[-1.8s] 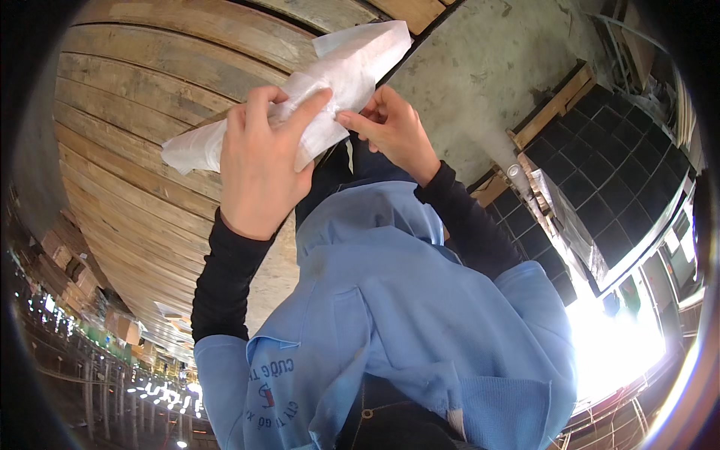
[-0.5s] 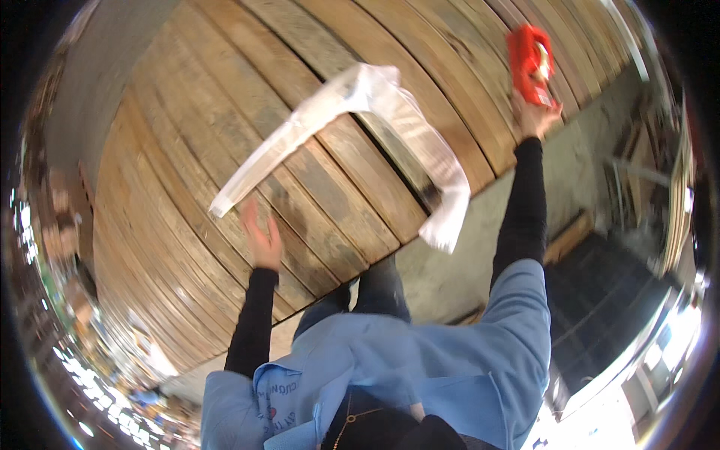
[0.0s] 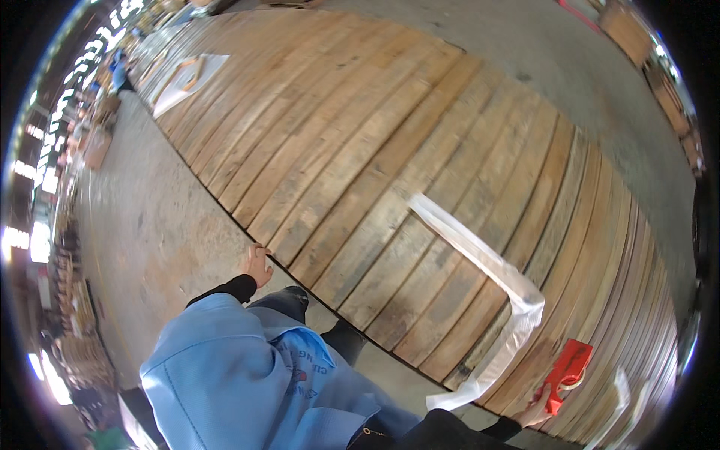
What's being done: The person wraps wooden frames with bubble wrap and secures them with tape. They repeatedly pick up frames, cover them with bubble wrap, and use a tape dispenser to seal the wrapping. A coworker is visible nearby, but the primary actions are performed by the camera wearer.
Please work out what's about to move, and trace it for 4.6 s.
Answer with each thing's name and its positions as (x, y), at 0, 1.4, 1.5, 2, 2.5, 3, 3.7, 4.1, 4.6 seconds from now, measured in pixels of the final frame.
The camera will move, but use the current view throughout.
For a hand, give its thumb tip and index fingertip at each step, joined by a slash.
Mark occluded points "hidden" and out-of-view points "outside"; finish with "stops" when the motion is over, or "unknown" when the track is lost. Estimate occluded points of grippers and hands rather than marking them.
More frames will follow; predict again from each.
red tape dispenser: (566, 375) (198, 99) (200, 97) (206, 115) (179, 104) stops
L-shaped wooden frame: hidden (191, 59) (191, 59) (191, 59) (191, 60) (184, 48) (217, 24) (204, 34) (204, 34)
left hand: (269, 268)/(268, 251) (165, 210)/(169, 213) (163, 205)/(167, 207) (150, 133)/(152, 133) (172, 90)/(170, 87) (169, 68)/(173, 70) (165, 99)/(175, 85) stops
right hand: (550, 385)/(552, 387) (194, 110)/(205, 116) (197, 109)/(205, 115) (201, 129)/(201, 139) (158, 98)/(160, 97) (158, 73)/(163, 74) (212, 49)/(216, 44) (173, 112)/(177, 109) (173, 101)/(179, 100)

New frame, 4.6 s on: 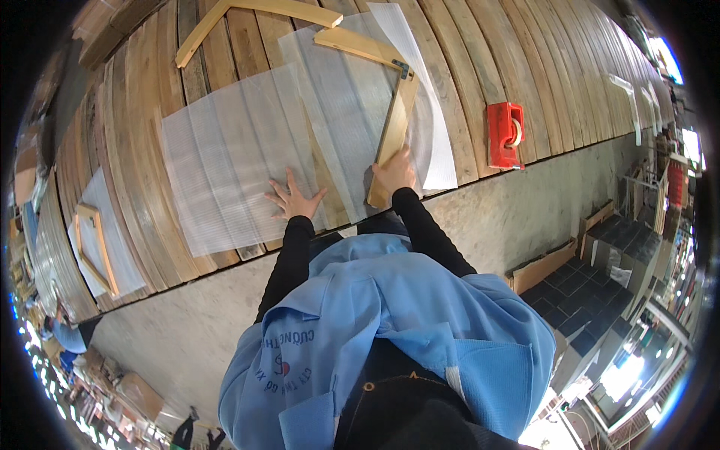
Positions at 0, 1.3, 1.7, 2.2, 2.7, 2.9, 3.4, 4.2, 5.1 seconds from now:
L-shaped wooden frame: (405, 84) (416, 68) (472, 133) (451, 202) (401, 173) (409, 179) (378, 192) (339, 194) (345, 169)
translucent white foam wrap sheet: (250, 160) (250, 160) (250, 160) (250, 160) (250, 160) (214, 167) (232, 159) (279, 184) (273, 184)
translucent white foam wrap sheet: (366, 107) (362, 108) (325, 114) (323, 114) (324, 133) (319, 145) stops
left hand: (323, 192)/(286, 171) (405, 126)/(388, 91) (333, 143)/(333, 119) (398, 140)/(402, 123) (324, 188)/(312, 162) (277, 163)/(267, 144) (257, 166)/(273, 158) (306, 202)/(270, 176) (284, 114)/(282, 110)
right hand: (375, 169)/(405, 148) (437, 44)/(441, 44) (592, 153)/(575, 129) (600, 265)/(578, 218) (490, 154)/(487, 148) (496, 162)/(496, 157) (494, 185)/(484, 175) (463, 135)/(451, 132) (344, 139)/(343, 129)

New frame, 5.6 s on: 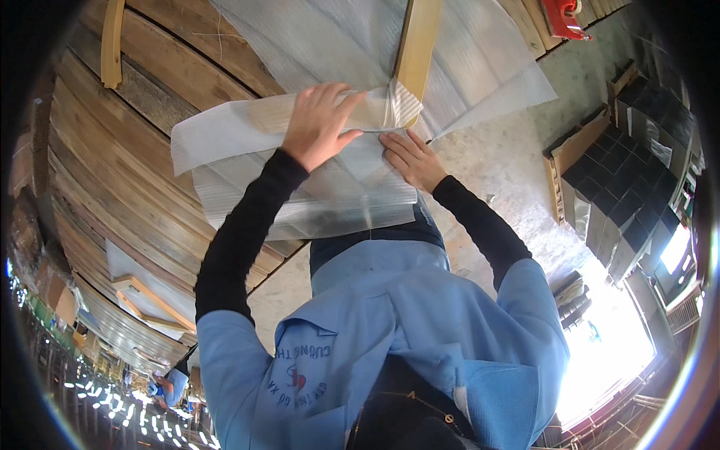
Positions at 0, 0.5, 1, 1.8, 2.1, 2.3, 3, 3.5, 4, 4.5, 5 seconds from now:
L-shaped wooden frame: (408, 96) (401, 83) (382, 80) (444, 126) (407, 69) (395, 108) (389, 104) (383, 104) (391, 103) (377, 101) (360, 88)
translucent white foam wrap sheet: (298, 163) (311, 174) (347, 184) (388, 210) (367, 196) (344, 196) (335, 186) (343, 184) (356, 181) (344, 186) (340, 178)
translucent white foam wrap sheet: (399, 51) (416, 43) (417, 33) (433, 37) (408, 28) (395, 31) (401, 33) (401, 39) (409, 39) (387, 20) (366, 19)
left hand: (352, 125)/(357, 97) (350, 141)/(357, 102) (363, 146)/(351, 106) (435, 176)/(425, 142) (415, 167)/(407, 133) (385, 164)/(375, 129) (369, 157)/(339, 123) (390, 133)/(383, 123) (420, 127)/(412, 120) (401, 133)/(407, 118) (395, 126)/(393, 104)
right hand: (397, 162)/(389, 153) (442, 63)/(440, 37) (438, 146)/(422, 127) (357, 134)/(322, 119) (288, 116)/(256, 99) (302, 93)/(277, 104) (429, 108)/(399, 109) (434, 117)/(415, 114) (425, 106)/(411, 100) (456, 42)/(446, 27) (430, 9)/outside

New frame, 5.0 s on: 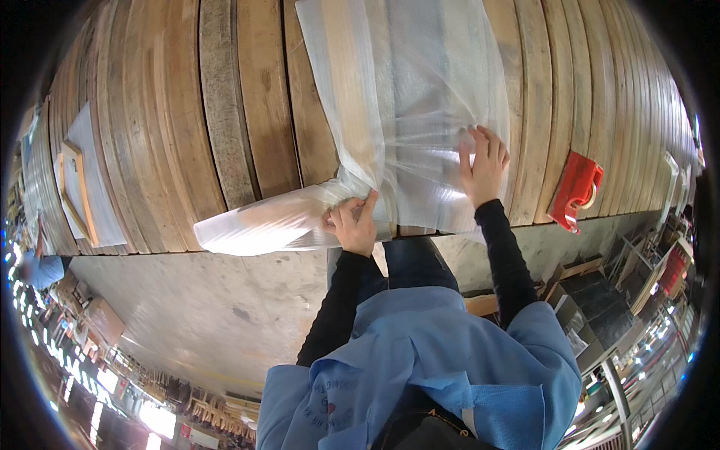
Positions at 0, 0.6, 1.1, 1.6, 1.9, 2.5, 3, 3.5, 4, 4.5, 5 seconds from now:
L-shaped wooden frame: (360, 163) (360, 161) (359, 167) (359, 162) (366, 164) (358, 168) (357, 216) (328, 211) (297, 185) (297, 177) (294, 179)
translucent white foam wrap sheet: (292, 220) (281, 213) (289, 212) (278, 218) (290, 217) (301, 219) (291, 249) (282, 244) (248, 227) (232, 224) (235, 221)
translucent white foam wrap sheet: (411, 112) (416, 123) (423, 142) (429, 172) (429, 172) (429, 181) (395, 182) (349, 172) (350, 160) (365, 142) (365, 139)
left hand: (363, 210)/(374, 194) (363, 200)/(365, 183) (317, 209)/(303, 166) (326, 223)/(329, 217) (324, 208)/(309, 181) (305, 222)/(315, 184) (299, 267)/(315, 248) (281, 266)/(290, 245) (250, 236)/(260, 214) (243, 223)/(257, 203) (241, 220)/(243, 186)
right hand: (462, 143)/(467, 126) (386, 51)/(388, 29) (380, 111)/(375, 85) (358, 202)/(344, 190) (380, 203)/(366, 196) (398, 157)/(398, 128) (370, 193)/(368, 162) (345, 167)/(354, 131) (349, 148)/(359, 114) (255, 130)/(244, 126) (313, 196)/(291, 190)

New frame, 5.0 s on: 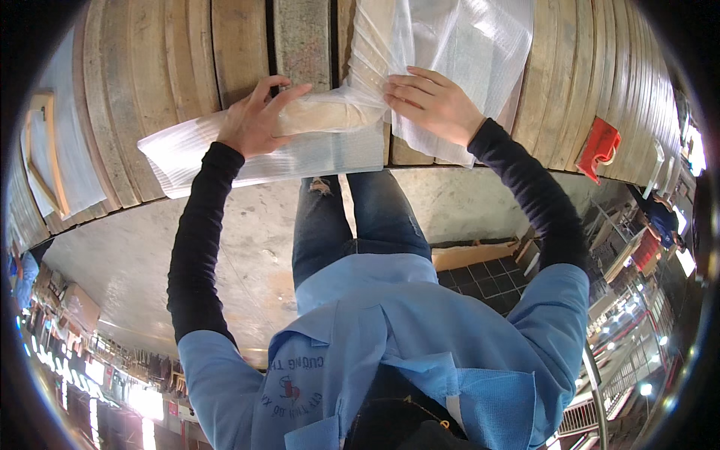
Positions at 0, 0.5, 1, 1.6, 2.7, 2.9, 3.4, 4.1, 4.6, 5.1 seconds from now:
L-shaped wooden frame: hidden hidden hidden hidden (350, 121) (359, 95) (367, 78) (389, 84) (369, 110) (369, 110)
translucent white foam wrap sheet: (276, 141) (252, 140) (252, 140) (252, 140) (252, 140) (252, 140) (252, 140) (252, 140) (258, 147) (244, 135)
translucent white foam wrap sheet: (450, 62) (446, 47) (474, 4) (488, 39) stops
left hand: (289, 137)/(304, 89) (364, 134)/(369, 95) (341, 137)/(366, 115) (349, 149)/(360, 141) (391, 135)/(380, 105) (394, 131)/(385, 110) (391, 136)/(385, 113) (394, 197)/(384, 168) (266, 187)/(259, 173) (208, 90)/(221, 99)
right hand: (407, 106)/(386, 94) (443, 102)/(440, 73) outside unknown

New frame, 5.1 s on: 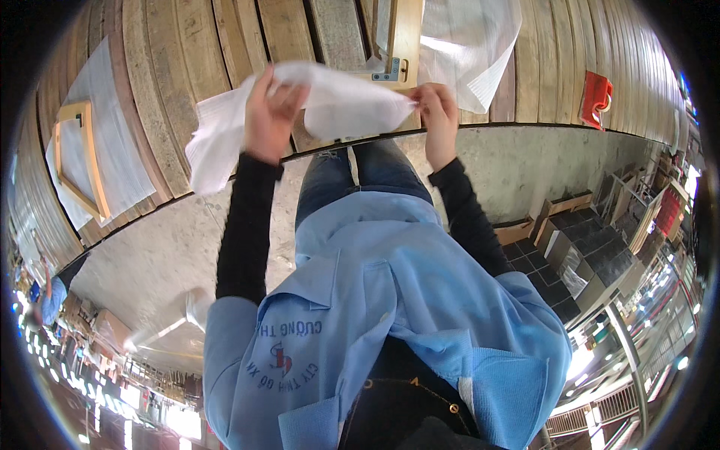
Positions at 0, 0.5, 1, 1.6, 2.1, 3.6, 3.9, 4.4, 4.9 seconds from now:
red tape dispenser: (595, 99) (595, 99) (595, 99) (595, 99) (595, 99) (595, 99) (595, 99) (591, 93) (560, 99)
L-shaped wooden frame: (403, 62) (404, 43) (416, 42) (434, 41) (433, 44) (445, 45) (460, 32) (437, 26) (441, 24)
L-shaped wooden frame: (381, 39) (389, 39) (396, 39) (396, 40) (399, 42) (410, 19) (414, 15) (396, 18) (402, 15)
translucent white foam wrap sheet: (302, 107) (295, 67) (279, 80) (372, 175) (395, 168) (389, 65) (368, 64) (326, 122) (321, 116)
left hand: (268, 76)/(278, 83) (284, 92)/(277, 87) (327, 83)/(305, 82) (386, 56)/(360, 36) (443, 144)/(427, 121) (396, 144)/(405, 88) (404, 94)/(404, 66) (370, 89)/(373, 63) (368, 55)/(370, 52)
right hand: (419, 98)/(416, 97) (349, 107)/(344, 69) (358, 107)/(352, 64) (419, 123)/(376, 95) (411, 139)/(403, 87) (412, 105)/(418, 61) (431, 105)/(437, 49) (585, 110)/(592, 126) (535, 98)/(540, 114)

